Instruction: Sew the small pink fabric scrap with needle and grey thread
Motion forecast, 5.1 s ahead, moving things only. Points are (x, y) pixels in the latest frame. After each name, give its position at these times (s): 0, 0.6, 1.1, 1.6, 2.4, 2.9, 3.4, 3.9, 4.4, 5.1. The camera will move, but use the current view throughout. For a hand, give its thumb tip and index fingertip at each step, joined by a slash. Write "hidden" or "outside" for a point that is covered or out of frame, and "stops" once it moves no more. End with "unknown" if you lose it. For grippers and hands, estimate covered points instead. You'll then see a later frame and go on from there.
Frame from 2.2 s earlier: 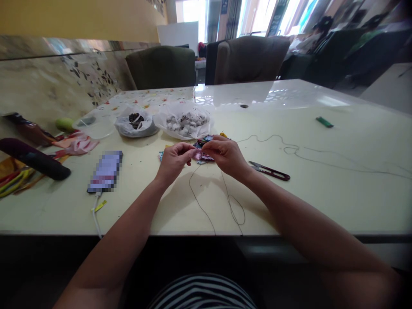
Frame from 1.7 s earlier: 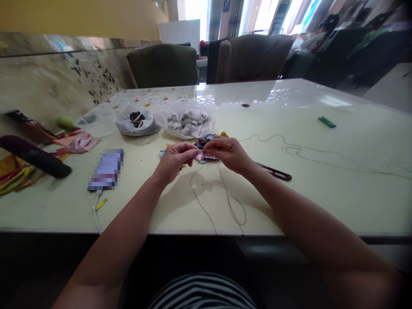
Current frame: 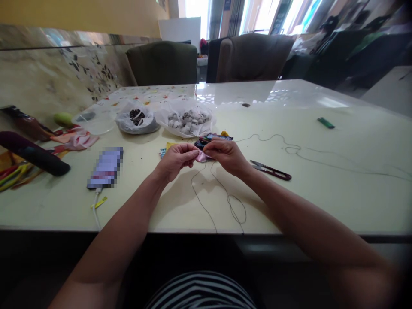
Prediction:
small pink fabric scrap: (201, 156) (200, 156) (200, 155) (201, 157) (201, 155) (203, 155) (204, 156) (208, 161) (209, 165) (198, 153)
needle with grey thread: (203, 151) (202, 151) (202, 150) (202, 151) (202, 150) (204, 150) (204, 151) (207, 152) (213, 145) (272, 133)
left hand: (205, 152)/(199, 155) (204, 151)/(201, 153) (202, 150)/(199, 153) (203, 153)/(199, 154) (204, 150)/(199, 153) (204, 151)/(200, 154) (202, 150)/(202, 153) (208, 156)/(207, 159) (210, 162)/(207, 164) (199, 150)/(194, 150)
right hand: (204, 152)/(204, 156) (205, 150)/(205, 156) (205, 151)/(205, 156) (204, 151)/(205, 157) (206, 150)/(206, 156) (205, 151)/(205, 158) (206, 150)/(207, 156) (206, 151)/(208, 155) (218, 134)/(222, 137) (279, 113)/(282, 113)

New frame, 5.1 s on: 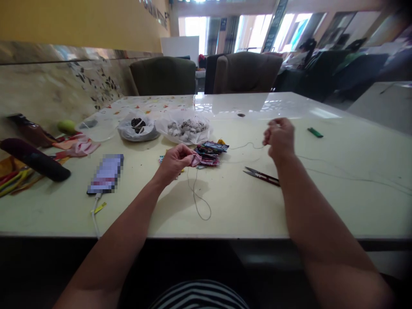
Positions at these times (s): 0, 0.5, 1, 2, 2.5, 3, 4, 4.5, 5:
small pink fabric scrap: (196, 160) (198, 161) (194, 155) (180, 148) (192, 158) (195, 162) (197, 165) (199, 168) (201, 164)
needle with grey thread: (265, 142) (226, 148) (239, 136) (277, 135) (269, 139) (262, 143) (271, 134) (277, 139) (207, 161)
left hand: (197, 157)/(192, 157) (199, 157)/(194, 157) (195, 151)/(191, 152) (181, 143)/(178, 145) (193, 154)/(189, 154) (196, 159)/(193, 158) (198, 162)/(195, 162) (201, 165)/(198, 165) (204, 161)/(200, 162)
right hand: (270, 124)/(273, 124) (228, 136)/(242, 142) (236, 137)/(238, 137) (289, 107)/(286, 113) unknown

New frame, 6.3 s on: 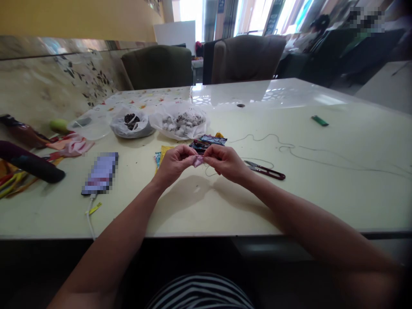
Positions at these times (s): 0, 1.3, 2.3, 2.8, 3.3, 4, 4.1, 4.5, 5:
small pink fabric scrap: (198, 160) (201, 163) (202, 169) (202, 168) (202, 170) (203, 162) (202, 163) (197, 159) (179, 146)
needle with grey thread: (203, 157) (203, 157) (203, 162) (202, 162) (203, 163) (204, 154) (200, 157) (215, 141) (345, 113)
left hand: (201, 157)/(195, 158) (202, 161)/(199, 160) (203, 165)/(200, 165) (203, 164)/(199, 165) (203, 166)/(200, 167) (204, 158)/(199, 161) (205, 159)/(201, 163) (198, 156)/(194, 159) (179, 144)/(176, 146)
right hand: (200, 159)/(207, 162) (204, 158)/(204, 161) (202, 163)/(203, 167) (203, 162)/(202, 166) (203, 164)/(204, 169) (206, 154)/(204, 155) (204, 157)/(203, 163) (229, 131)/(229, 140) (366, 95)/(345, 110)

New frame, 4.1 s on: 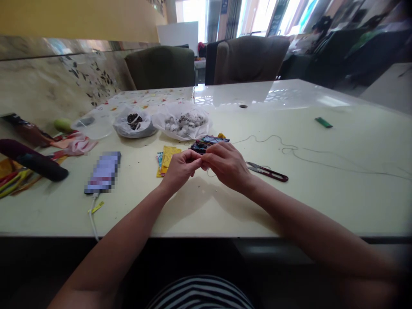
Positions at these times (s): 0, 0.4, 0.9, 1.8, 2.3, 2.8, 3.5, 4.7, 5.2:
small pink fabric scrap: (204, 163) (199, 160) (181, 147) (178, 143) (173, 142) (185, 147) (204, 158) stops
needle with grey thread: (202, 158) (218, 142) (350, 115) (251, 136) (308, 134) (270, 141) (208, 151) (206, 155) (206, 156)
left hand: (207, 159)/(203, 163) (200, 157)/(197, 159) (181, 144)/(178, 146) (178, 141)/(175, 144) (172, 141)/(170, 143) (184, 144)/(182, 145) (205, 155)/(202, 156) (203, 155)/(201, 158) (203, 157)/(200, 163)
right hand: (206, 158)/(205, 164) (233, 131)/(232, 140) (372, 97)/(350, 112) (262, 115)/(277, 129) (333, 115)/(338, 121) unknown

